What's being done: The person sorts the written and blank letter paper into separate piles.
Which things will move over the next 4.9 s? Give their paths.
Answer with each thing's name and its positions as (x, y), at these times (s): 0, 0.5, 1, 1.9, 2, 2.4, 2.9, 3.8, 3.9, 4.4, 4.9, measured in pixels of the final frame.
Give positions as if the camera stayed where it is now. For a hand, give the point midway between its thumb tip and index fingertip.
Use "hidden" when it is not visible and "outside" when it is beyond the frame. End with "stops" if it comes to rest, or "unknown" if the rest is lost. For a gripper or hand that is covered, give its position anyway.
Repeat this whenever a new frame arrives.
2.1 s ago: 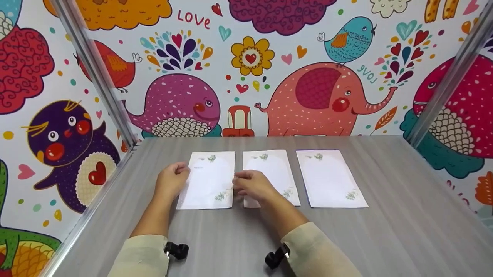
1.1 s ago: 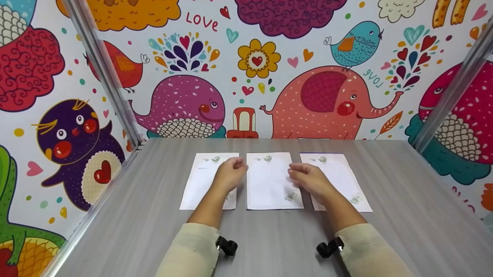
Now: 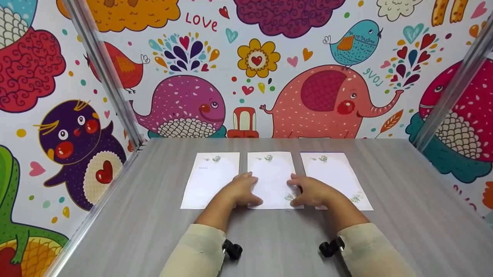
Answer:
blank white floral letter paper: (273, 179) (273, 180) (273, 181) (276, 170) (278, 170) (296, 170) (330, 179) (336, 181) stops
left hand: (260, 194) (259, 191) (257, 187) (251, 173) (253, 173) (270, 172) (300, 180) (314, 187) (314, 186) (304, 179) (280, 172)
right hand: (288, 196) (290, 193) (292, 186) (301, 173) (303, 172) (322, 173) (354, 179) (361, 182) (362, 181) (348, 171) (320, 166)

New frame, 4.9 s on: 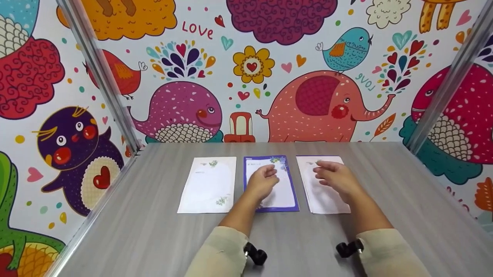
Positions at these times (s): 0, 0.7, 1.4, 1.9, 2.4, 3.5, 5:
blue-bordered written letter paper: (273, 185) (273, 185) (273, 185) (269, 183) (269, 181) (270, 183) (226, 177)
left hand: (275, 175) (246, 175) (259, 193) (257, 198) (257, 197) (250, 184) (200, 181)
right hand: (315, 169) (289, 170) (281, 195) (282, 201) (282, 198) (290, 184) (251, 181)

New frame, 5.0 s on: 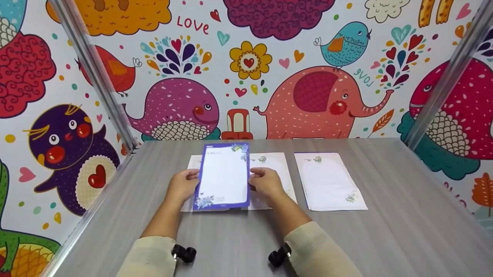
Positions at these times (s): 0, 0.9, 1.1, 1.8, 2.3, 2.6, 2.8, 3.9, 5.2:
blue-bordered written letter paper: (223, 175) (208, 182) stops
blank white floral letter paper: (275, 174) (275, 174) (275, 174) (275, 174) (275, 174) (275, 174) (275, 174) (275, 174) (267, 180)
left hand: (198, 179) (183, 182) (181, 182) (183, 175) (217, 168) (236, 165) (245, 164) (256, 191) (252, 187)
right hand: (249, 179) (232, 185) (231, 185) (235, 178) (255, 170) (276, 167) (284, 167) (284, 194) (284, 192)

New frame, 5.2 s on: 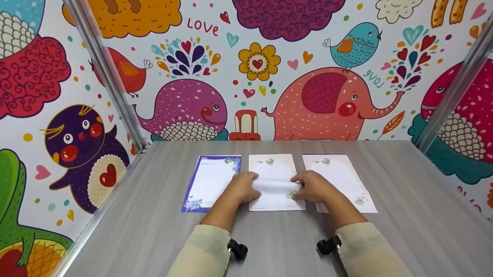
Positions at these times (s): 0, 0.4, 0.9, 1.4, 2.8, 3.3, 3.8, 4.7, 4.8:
blank white floral letter paper: (275, 181) (276, 182) (275, 181) (275, 181) (342, 176) (344, 185) stops
left hand: (259, 188) (255, 180) (249, 180) (249, 181) (313, 186) (317, 191) (310, 187) (254, 168) (251, 169)
right hand: (292, 193) (297, 182) stops

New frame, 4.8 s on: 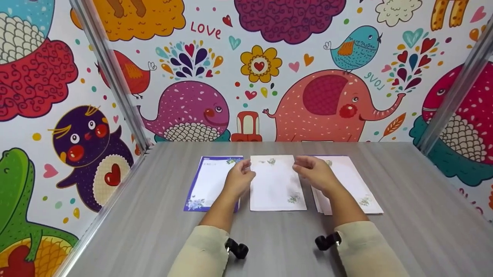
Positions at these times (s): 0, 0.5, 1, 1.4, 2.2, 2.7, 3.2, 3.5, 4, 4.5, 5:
blank white floral letter paper: (276, 182) (276, 182) (276, 182) (276, 182) (276, 183) (276, 182) (277, 181) (279, 177) (305, 174) (333, 181) (338, 185)
left hand: (253, 169) (255, 175) (267, 192) (268, 197) (263, 193) (264, 191) (252, 181) (255, 180) (279, 180) (305, 186) (311, 191)
right hand: (295, 166) (293, 176) (288, 194) (288, 199) (290, 194) (290, 191) (299, 180) (303, 176) (332, 175) (358, 178) (366, 183)

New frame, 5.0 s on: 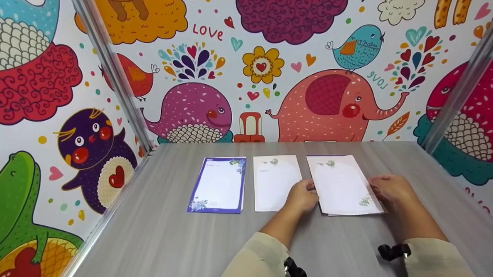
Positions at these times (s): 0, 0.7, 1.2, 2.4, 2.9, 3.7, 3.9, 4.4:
left hand: (315, 192) (296, 181) (264, 172) (265, 194) (265, 196) (259, 187) (256, 185) (254, 186)
right hand: (370, 183) (337, 173) (305, 171) (296, 197) (297, 197) (299, 193) (301, 188) (301, 185)

